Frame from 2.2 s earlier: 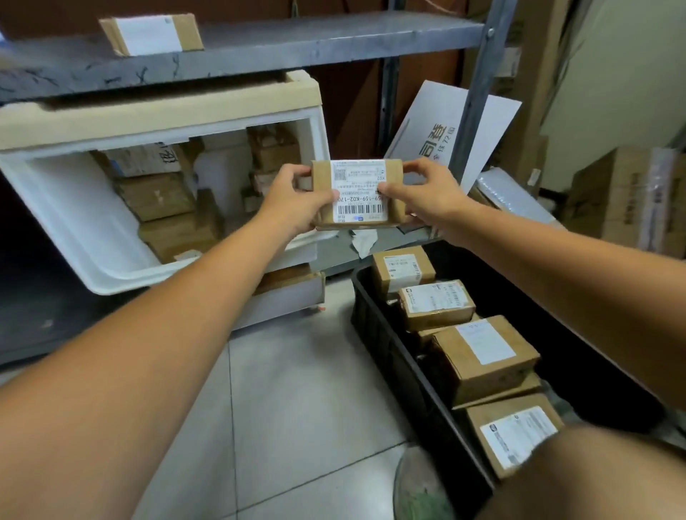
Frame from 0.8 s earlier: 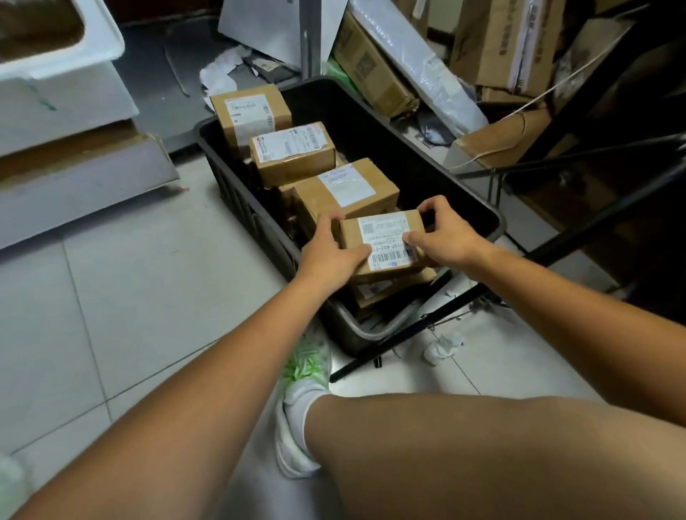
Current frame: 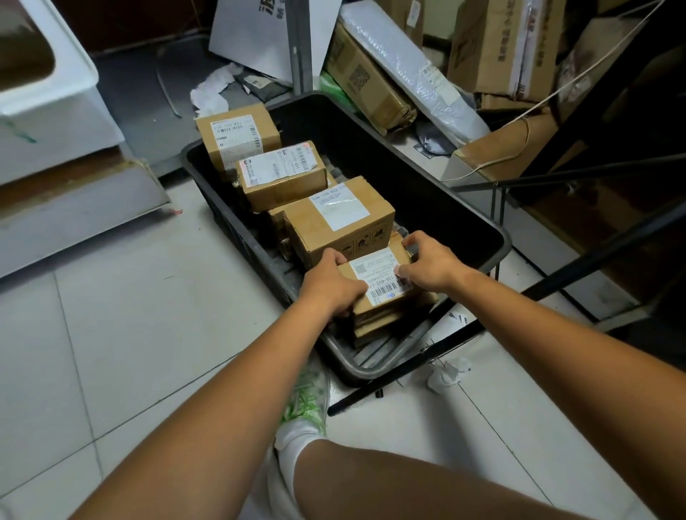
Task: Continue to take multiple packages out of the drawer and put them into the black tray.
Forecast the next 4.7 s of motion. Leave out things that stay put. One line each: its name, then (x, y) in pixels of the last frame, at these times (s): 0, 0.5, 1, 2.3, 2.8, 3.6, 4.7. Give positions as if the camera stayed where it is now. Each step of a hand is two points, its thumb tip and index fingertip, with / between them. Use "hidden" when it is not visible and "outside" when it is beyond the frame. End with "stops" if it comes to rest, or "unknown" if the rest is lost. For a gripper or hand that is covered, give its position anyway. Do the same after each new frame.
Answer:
left hand: (362, 286)/(347, 265) (305, 239)/(294, 236) (70, 123)/(61, 130) outside outside outside outside
right hand: (397, 271)/(400, 243) (366, 210)/(374, 194) (158, 103)/(182, 92) outside outside outside outside

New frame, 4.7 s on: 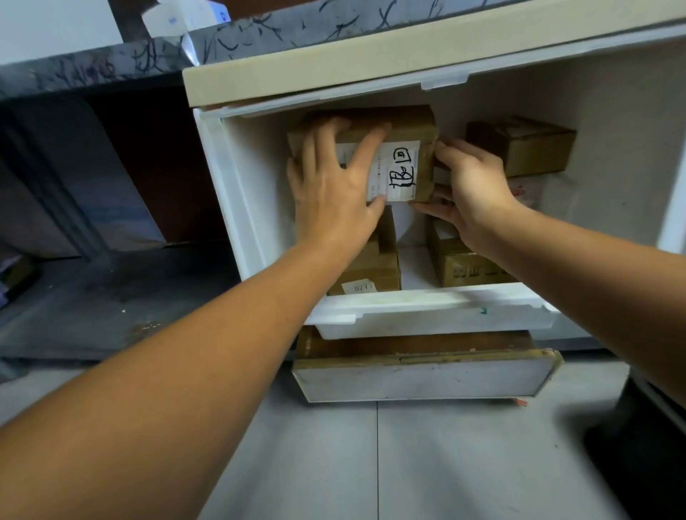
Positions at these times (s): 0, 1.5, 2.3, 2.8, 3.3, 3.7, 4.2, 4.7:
cardboard box with handwritten label and blue patch: (367, 159) (477, 87) (496, 106) hidden outside (500, 124) (548, 117) hidden
left hand: (382, 196)/(374, 126) (455, 191)/(402, 39) outside/(373, 151) outside/(336, 108) (350, 41)/(357, 139) (248, 66)/(292, 192) (206, 34)/(251, 93) outside/(365, 17)
right hand: (439, 144)/(428, 134) outside/(568, 41) (607, 353)/outside unknown

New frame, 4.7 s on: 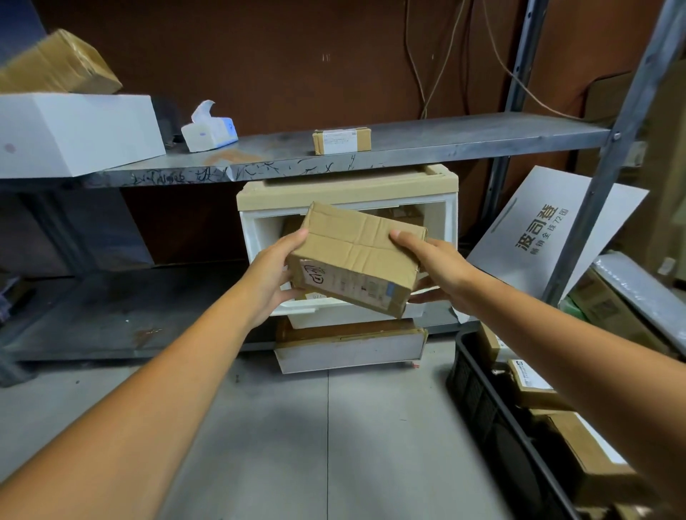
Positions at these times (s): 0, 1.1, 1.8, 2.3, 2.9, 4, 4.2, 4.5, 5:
cardboard box with handwritten label and blue patch: (356, 258) (363, 255) (520, 286) (584, 321) (549, 298) (526, 312) stops
left hand: (306, 232)/(317, 238) (340, 261)/(309, 241) (492, 285)/(458, 265) (553, 317)/(521, 296) (525, 294)/(499, 279) (508, 301)/(485, 294) (506, 300)/(485, 294) (499, 300)/(482, 295) (493, 296)/(481, 294)
right hand: (395, 231)/(395, 251) (388, 256)/(415, 227) (551, 291)/(586, 265) (616, 321)/(648, 302) (575, 293)/(597, 279) (548, 304)/(561, 294) (547, 302)/(559, 293) (551, 300)/(558, 296) (550, 297)/(557, 291)

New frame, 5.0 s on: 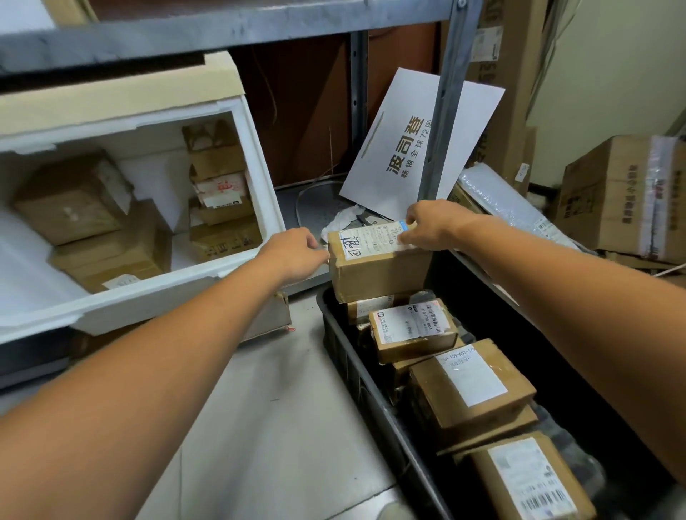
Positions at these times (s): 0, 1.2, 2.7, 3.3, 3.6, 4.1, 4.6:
worn taped cardboard box with red-marked label: (75, 197) (75, 197) (93, 196) (107, 210) (104, 221) (92, 228) (79, 268)
left hand: (329, 247)/(317, 246) (26, 275)/(25, 255) (84, 219)/(53, 183) (77, 239)/(46, 189) (77, 271)/(28, 197) (2, 293)/outside outside
right hand: (397, 235)/(407, 224) (128, 263)/(141, 247) (94, 176)/(93, 174) (95, 186)/(99, 183) (86, 191)/(91, 188) (36, 187)/(63, 211) (88, 269)/(38, 228)

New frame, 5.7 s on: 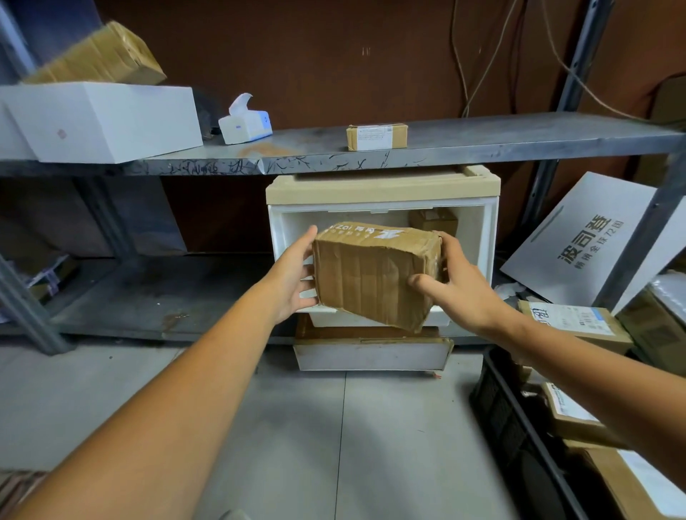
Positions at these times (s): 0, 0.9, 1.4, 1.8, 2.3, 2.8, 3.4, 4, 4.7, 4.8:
worn taped cardboard box with red-marked label: (376, 274) (363, 267) (363, 270) (373, 267) (441, 268) (544, 297) (652, 354) outside (638, 379) (635, 377)
left hand: (317, 229)/(326, 247) (334, 254)/(323, 249) (333, 263)/(324, 253) (343, 258)/(325, 241) (406, 264)/(385, 241) (494, 287)/(464, 261) (595, 336)/(554, 305) (645, 382)/(598, 349) (598, 358)/(560, 344) (594, 356)/(559, 344)
right hand: (410, 276)/(425, 233) (409, 242)/(404, 242) (404, 250)/(415, 245) (412, 260)/(428, 247) (476, 265)/(493, 249) (580, 288)/(597, 276) outside outside (667, 366)/(683, 366) (662, 363)/(677, 362)

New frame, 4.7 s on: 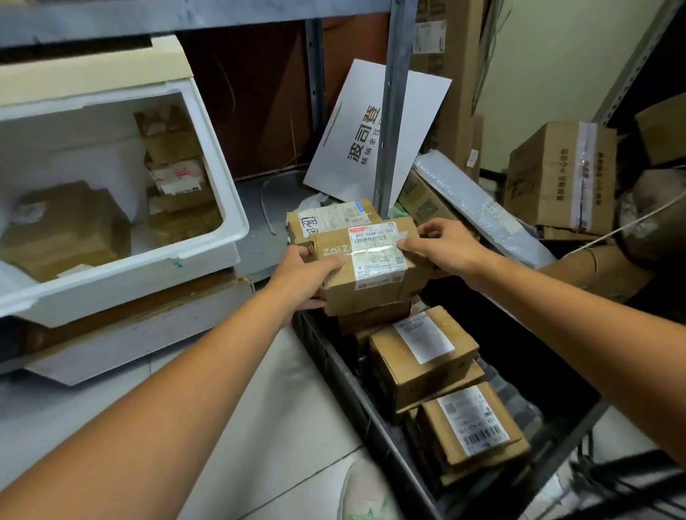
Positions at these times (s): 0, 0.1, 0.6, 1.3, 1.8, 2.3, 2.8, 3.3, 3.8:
worn taped cardboard box with red-marked label: (370, 265) (369, 263) (366, 264) (363, 268) (360, 272) (326, 275) (326, 275) (326, 275) hidden
left hand: (343, 254)/(315, 250) (341, 253)/(316, 250) (341, 252)/(316, 249) (332, 263)/(315, 258) (318, 262)/(310, 268) (195, 261)/(187, 247) outside outside (24, 250)/(20, 237)
right hand: (396, 241)/(411, 235) (394, 239)/(408, 233) (389, 239)/(401, 228) (391, 246)/(398, 232) (387, 245)/(396, 238) (305, 232)/(315, 210) (124, 257)/(144, 234) (87, 250)/(104, 237) (92, 227)/(103, 219)

